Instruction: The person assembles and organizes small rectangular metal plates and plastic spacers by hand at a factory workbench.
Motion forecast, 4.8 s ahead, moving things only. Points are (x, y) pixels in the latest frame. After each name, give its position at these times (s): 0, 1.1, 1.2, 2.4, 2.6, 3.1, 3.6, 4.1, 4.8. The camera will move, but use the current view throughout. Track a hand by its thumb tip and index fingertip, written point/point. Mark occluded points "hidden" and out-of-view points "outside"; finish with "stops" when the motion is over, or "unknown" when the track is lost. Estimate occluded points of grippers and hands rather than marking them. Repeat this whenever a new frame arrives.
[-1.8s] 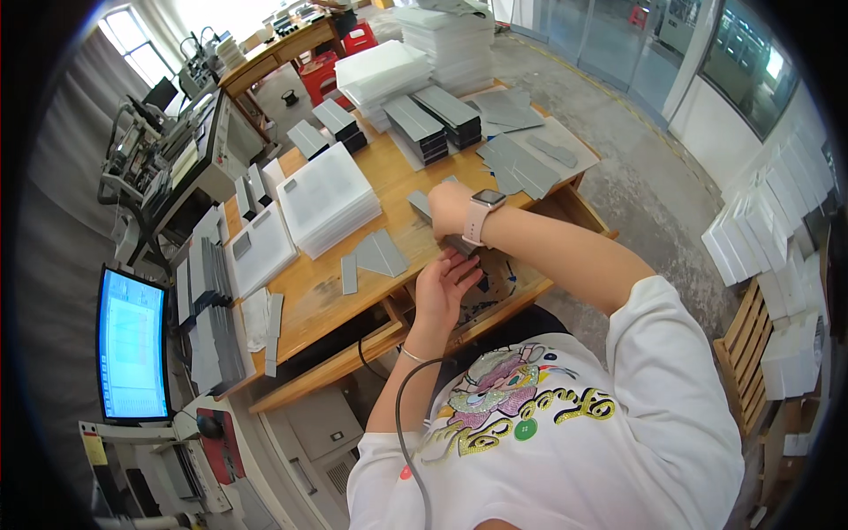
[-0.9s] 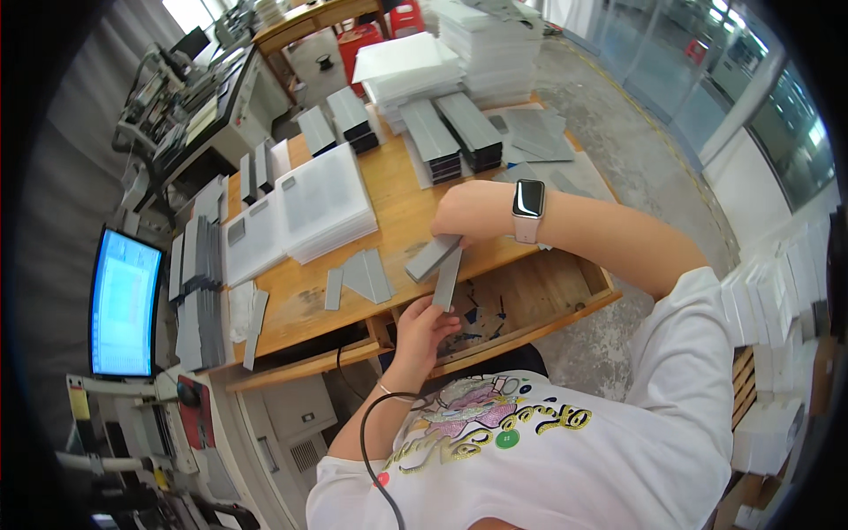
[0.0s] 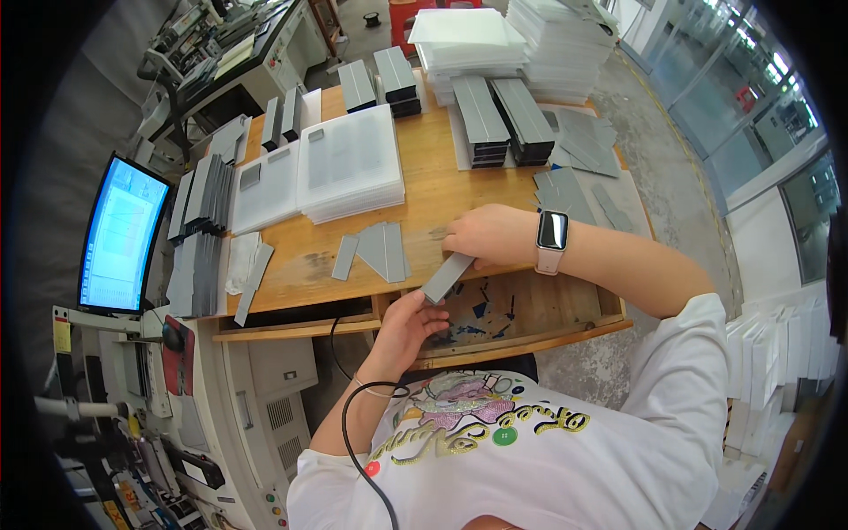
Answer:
stack of long grey plates: (453, 269) (449, 223) (450, 221) (456, 191) (459, 190) (449, 197) (445, 197) (453, 194) (411, 235)
left hand: (418, 295)/(436, 292) (406, 240)/(417, 225) (408, 235)/(417, 220) (468, 205)/(468, 180) (470, 206)/(466, 183) (463, 213)/(467, 181) (463, 214)/(465, 182) (468, 210)/(469, 187) (421, 224)/(422, 193)
right hand: (480, 260)/(464, 251) (469, 239)/(477, 219) (467, 237)/(475, 221) (446, 222)/(441, 192) (445, 221)/(442, 193) (437, 230)/(440, 207) (435, 230)/(436, 205) (440, 228)/(441, 205) (414, 264)/(409, 217)

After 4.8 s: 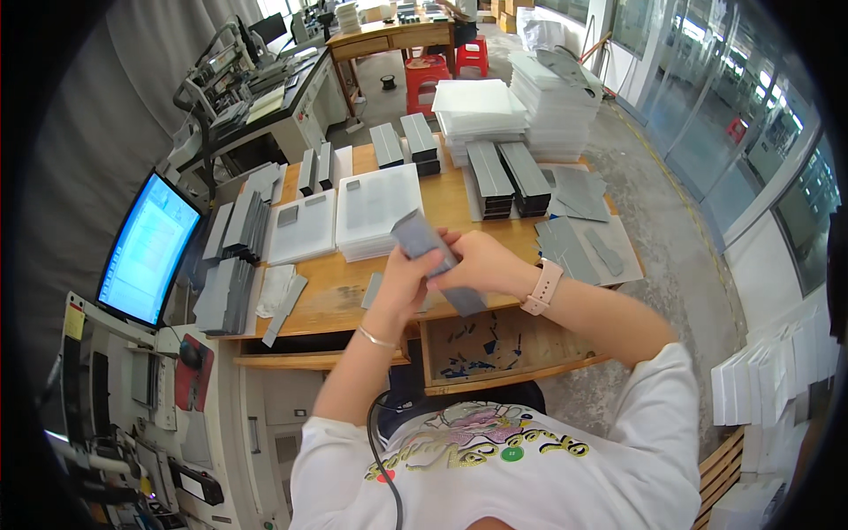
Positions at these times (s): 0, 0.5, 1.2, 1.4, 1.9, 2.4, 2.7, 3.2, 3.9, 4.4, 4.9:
stack of long grey plates: (437, 262) (420, 302) (412, 287) (372, 243) (334, 169) (351, 159) (356, 161) (364, 156) (343, 158) stops
left hand: (445, 255)/(445, 232) (411, 316)/(402, 276) (404, 301)/(411, 292) (371, 274)/(380, 264) (316, 241)/(331, 234) (329, 307)/(330, 296) (329, 311)/(329, 297) (331, 308)/(332, 295) (307, 310)/(305, 301) (387, 328)/(380, 309) (397, 328)/(391, 307)
right hand: (438, 288)/(433, 252) (449, 294)/(450, 286) (404, 253)/(370, 219) (370, 215)/(384, 189) (327, 169)/(330, 171) (343, 158)/(351, 157) (350, 161)/(357, 159) (358, 153)/(365, 151) (382, 217)/(379, 208) (413, 309)/(427, 285) (415, 297)/(416, 282)

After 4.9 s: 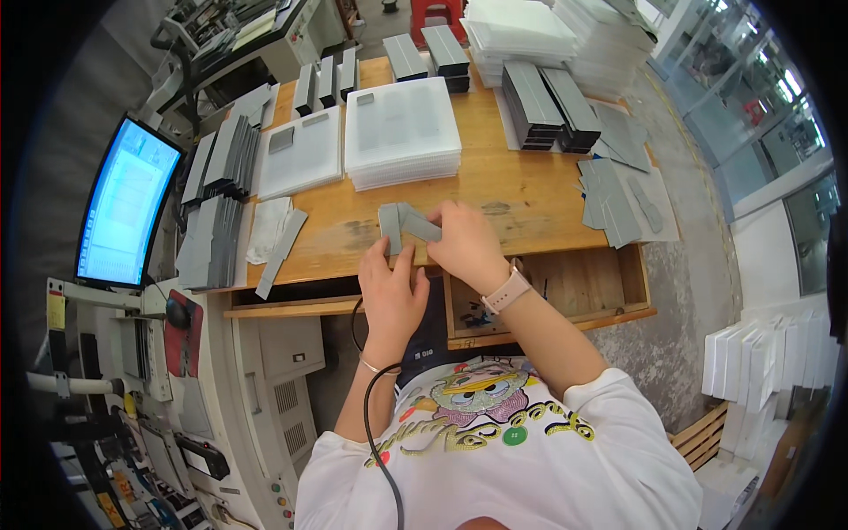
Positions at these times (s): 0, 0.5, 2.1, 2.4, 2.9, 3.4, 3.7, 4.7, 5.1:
bunch of short grey plates: (419, 224) (455, 206) (366, 257) (383, 243) (419, 222) (455, 216) (457, 216) (459, 214) (453, 250)
single short grey plate: (390, 227) (395, 229) (334, 297) (357, 280) (404, 215) hidden hidden hidden hidden
left hand: (417, 272)/(410, 247) (411, 243)/(405, 216) (331, 302)/(326, 301) (352, 287)/(348, 286) (413, 228)/(412, 227) (417, 228)/(411, 218) (433, 221)/(424, 200) (466, 224)/(462, 197) (477, 275)/(476, 235)
right hand: (438, 236)/(439, 218) (477, 219)/(477, 209) (383, 268)/(376, 245) (393, 252)/(386, 241) (439, 234)/(433, 216) (478, 215)/(470, 205) (477, 220)/(470, 209) (494, 227)/(491, 184) (493, 271)/(491, 212)

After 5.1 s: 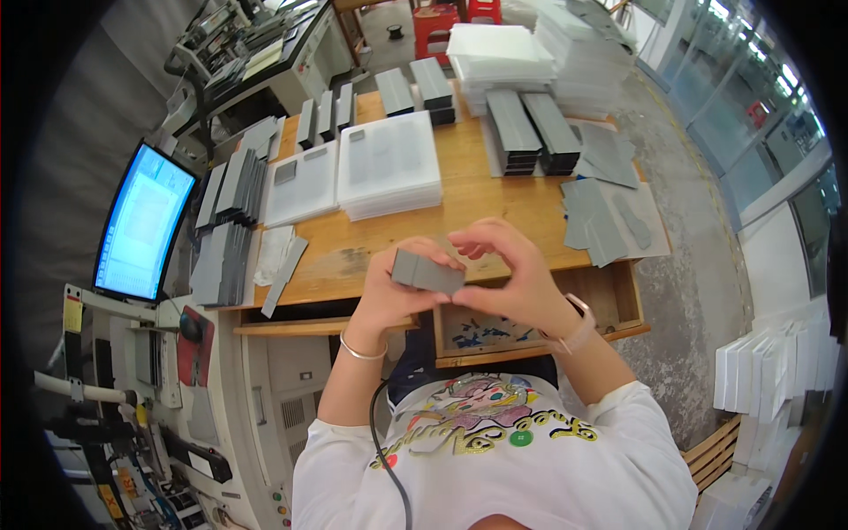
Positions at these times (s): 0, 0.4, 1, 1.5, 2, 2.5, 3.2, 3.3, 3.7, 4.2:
bunch of short grey plates: (428, 273) (416, 346) (410, 331) (453, 279) (457, 272) (450, 273) (425, 278) (425, 279) (433, 285) (435, 293)
left hand: (450, 295)/(446, 259) (450, 351)/(442, 318) (434, 369)/(430, 323) (462, 299)/(471, 278) (470, 283)/(472, 269) (459, 281)/(463, 270) (430, 280)/(438, 274) (431, 282)/(437, 276) (440, 292)/(443, 286) (442, 302)/(447, 296)
right hand: (462, 291)/(457, 238) (435, 356)/(421, 322) (419, 357)/(412, 314) (448, 284)/(464, 268) (467, 270)/(473, 262) (464, 269)/(464, 260) (486, 236)/(493, 220) (489, 230)/(496, 211) (455, 278)/(459, 276) (460, 290)/(464, 298)

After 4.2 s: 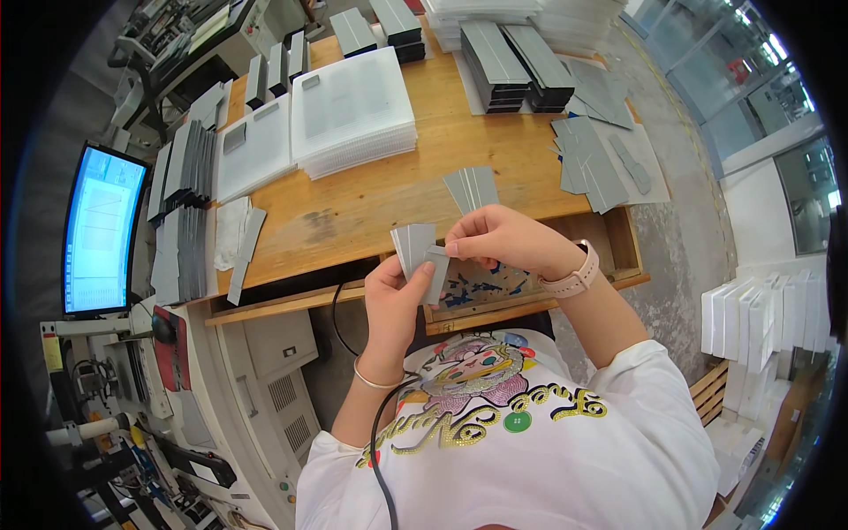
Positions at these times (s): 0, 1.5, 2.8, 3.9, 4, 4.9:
bunch of short grey plates: (419, 256) (415, 235) (451, 171) (468, 179) (469, 178) (463, 171)
small bunch of short grey plates: (472, 189) (458, 208) hidden hidden hidden hidden
left hand: (427, 265)/(432, 257) (413, 230)/(424, 227) (461, 183)/(463, 167) (462, 203)/(461, 151) (463, 202)/(462, 152) (471, 185)/(467, 166)
right hand: (448, 251)/(453, 258) (471, 219)/(466, 202) (466, 180)/(464, 162) (469, 198)/(473, 172) (473, 195)/(477, 172) (471, 191)/(477, 179)

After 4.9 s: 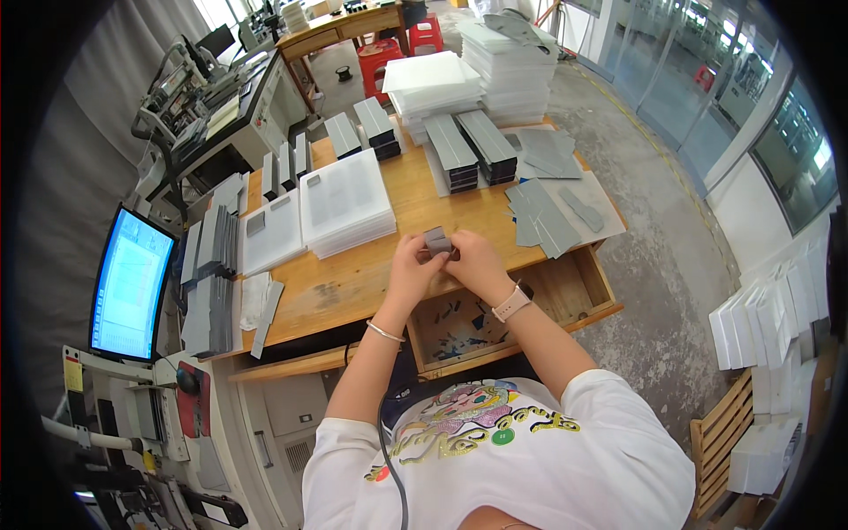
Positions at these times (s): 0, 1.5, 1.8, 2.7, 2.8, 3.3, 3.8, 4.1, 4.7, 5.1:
bunch of short grey plates: (437, 242) (440, 250) (434, 250) (401, 279) (391, 278) (333, 259) (290, 237) (289, 212) (282, 195) (282, 200)
left hand: (445, 253)/(440, 239) (447, 258)/(436, 258) (439, 261)/(432, 254) (391, 294)/(391, 286) (379, 296)/(378, 289) (342, 264)/(342, 250) (294, 236)/(290, 224) (291, 212)/(293, 202) (289, 193)/(291, 189) (291, 196)/(291, 191)
right hand: (446, 259)/(451, 248) (452, 265)/(451, 249) (444, 265)/(443, 252) (405, 285)/(386, 260) (394, 284)/(383, 264) (345, 254)/(346, 240) (321, 226)/(322, 220) (319, 201)/(318, 198) (312, 178)/(313, 175) (309, 185)/(310, 182)

